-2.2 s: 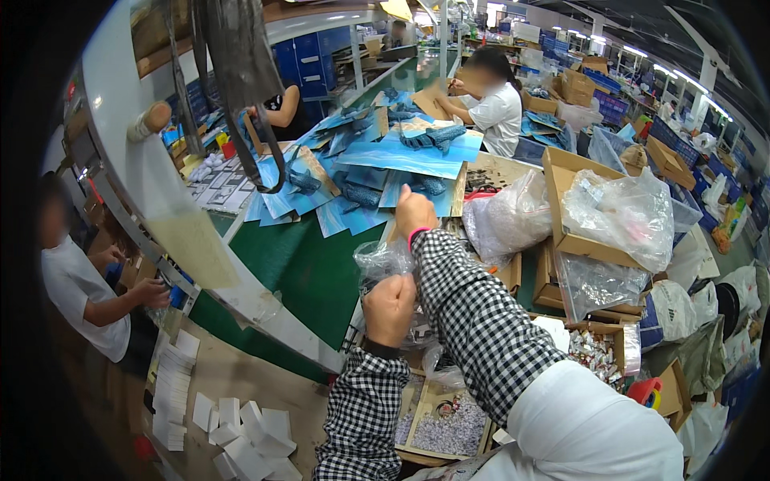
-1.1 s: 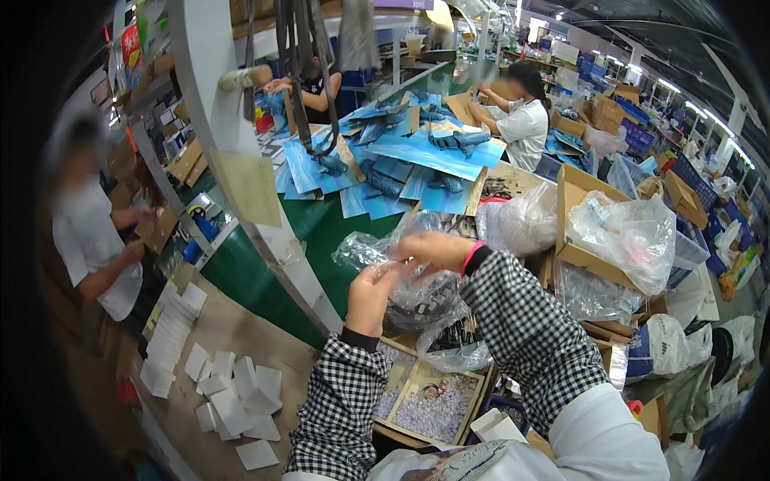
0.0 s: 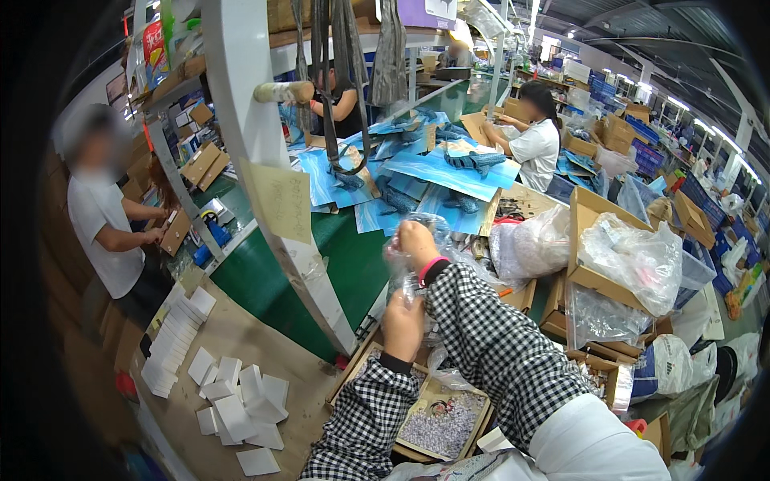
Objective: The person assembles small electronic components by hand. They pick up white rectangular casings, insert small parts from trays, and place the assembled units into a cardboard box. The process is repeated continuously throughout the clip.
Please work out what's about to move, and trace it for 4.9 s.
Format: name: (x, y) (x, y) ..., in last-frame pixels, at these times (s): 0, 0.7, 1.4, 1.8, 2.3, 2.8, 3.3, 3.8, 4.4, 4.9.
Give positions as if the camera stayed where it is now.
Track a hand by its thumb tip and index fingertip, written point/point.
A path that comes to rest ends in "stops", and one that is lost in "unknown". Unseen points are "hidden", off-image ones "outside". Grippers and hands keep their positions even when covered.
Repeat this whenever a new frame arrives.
clear plastic bag of black components: (411, 274) (431, 301) (436, 299) (431, 303) (429, 297) (422, 300) (426, 302) (415, 292) (428, 303) (427, 302)
left hand: (419, 295)/(416, 295) (400, 305)/(394, 313) (393, 307)/(392, 308) (402, 299)/(407, 314) (369, 303)/(381, 313) (396, 298)/(407, 298) (381, 295)/(403, 304) (371, 301)/(384, 295) (386, 310)/(377, 297) (374, 299)/(379, 300)
right hand: (389, 229)/(394, 240) (444, 257)/(451, 256) (453, 286)/(468, 277) (445, 268)/(453, 266) (439, 271)/(452, 274) (423, 278)/(429, 258) (410, 270)/(414, 265) (414, 283)/(439, 276) (465, 267)/(464, 270) (461, 269)/(458, 268)

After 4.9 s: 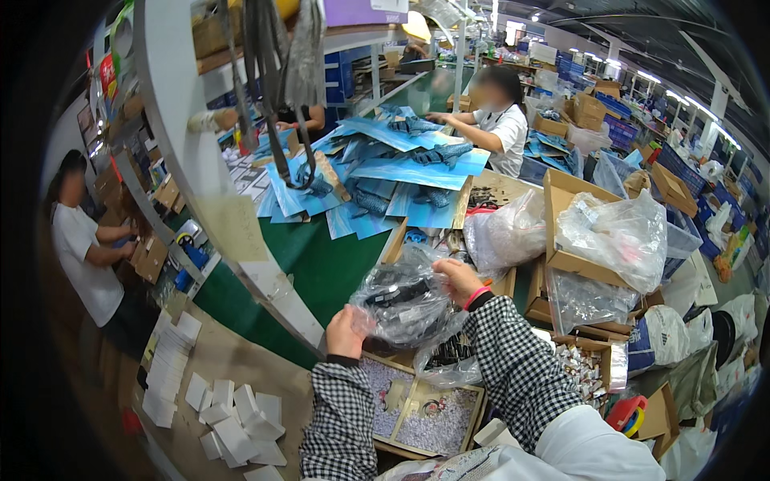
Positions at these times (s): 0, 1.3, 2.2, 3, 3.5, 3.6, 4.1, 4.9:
clear plastic bag of black components: (405, 303) (406, 293) (396, 302) (394, 305) (391, 298) stops
left hand: (351, 306)/(357, 307) (410, 319)/(400, 323) (357, 302)/(363, 298) (331, 282)/(340, 290) (382, 290)/(371, 284) (380, 288)/(360, 276) (371, 280)/(364, 277) (371, 267)/(381, 267)
right hand: (435, 266)/(433, 266) (435, 227)/(437, 231) (382, 258)/(375, 254) (420, 294)/(423, 292) (393, 294)/(402, 289) (384, 294)/(399, 290) (365, 274)/(383, 272) (387, 268)/(390, 274)

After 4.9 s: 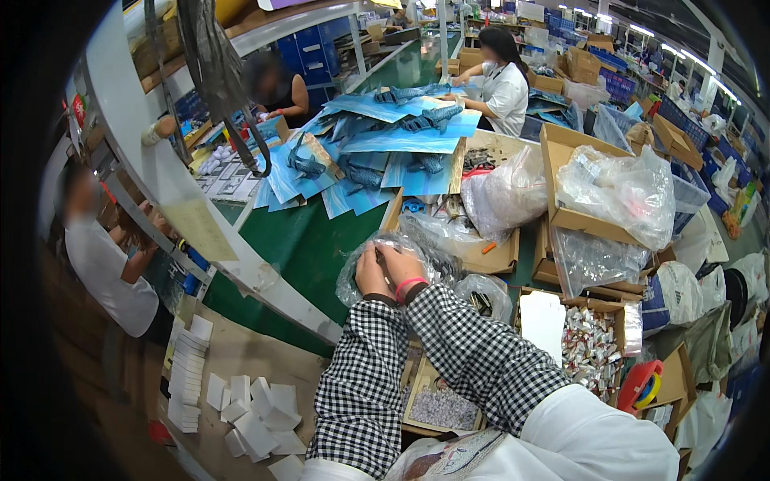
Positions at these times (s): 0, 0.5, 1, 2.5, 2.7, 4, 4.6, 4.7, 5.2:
clear plastic bag of black components: (391, 267) (391, 267) (391, 267) (391, 267) (391, 267) (391, 267) (395, 278) (404, 278) (410, 276)
handful of small black components: (381, 259) (411, 258) (390, 277) (592, 383) (592, 395) (566, 410) stops
left hand: (366, 243)/(377, 242) (393, 246)/(393, 243) (370, 272)/(372, 262) (596, 372)/(595, 363) (595, 386)/(593, 379) (437, 314)/(443, 309) (352, 262)/(347, 256) (361, 259)/(365, 264) (355, 254)/(360, 260)
right hand: (382, 243)/(388, 248) (407, 250)/(407, 247) (391, 265)/(386, 262) (607, 375)/(593, 373) (605, 392)/(592, 389) (575, 389)/(575, 382) (385, 241)/(379, 229) (399, 227)/(396, 228) (416, 221)/(418, 213)

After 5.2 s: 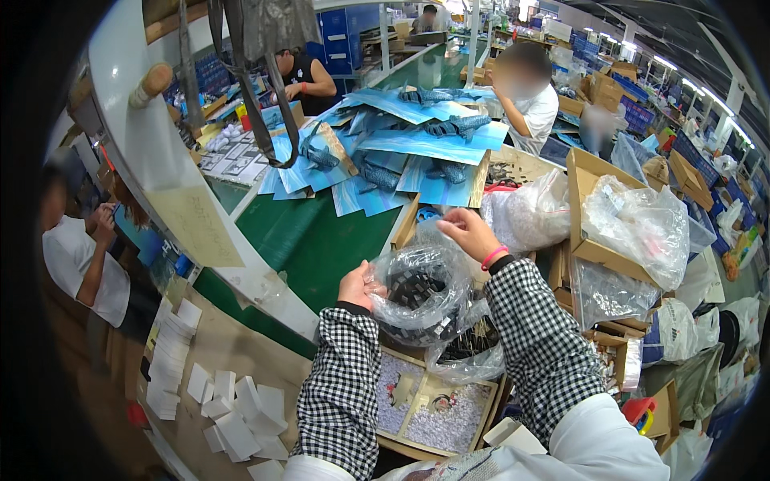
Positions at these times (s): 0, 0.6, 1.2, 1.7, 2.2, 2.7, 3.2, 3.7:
clear plastic bag of black components: (420, 290) (427, 281) (432, 270) (439, 272) (427, 283) (420, 288) stops
left hand: (365, 259)/(369, 267) (455, 322)/(434, 314) (404, 286)/(399, 287) (375, 268)/(389, 277) (363, 277)/(371, 280) (433, 336)/(430, 322) (427, 326)/(422, 314) (523, 422)/(525, 416)
right hand: (436, 234)/(438, 224) (454, 226)/(456, 233) (454, 212)/(461, 224) (448, 214)/(453, 212) (450, 305)/(462, 299) (470, 318)/(466, 313) unknown

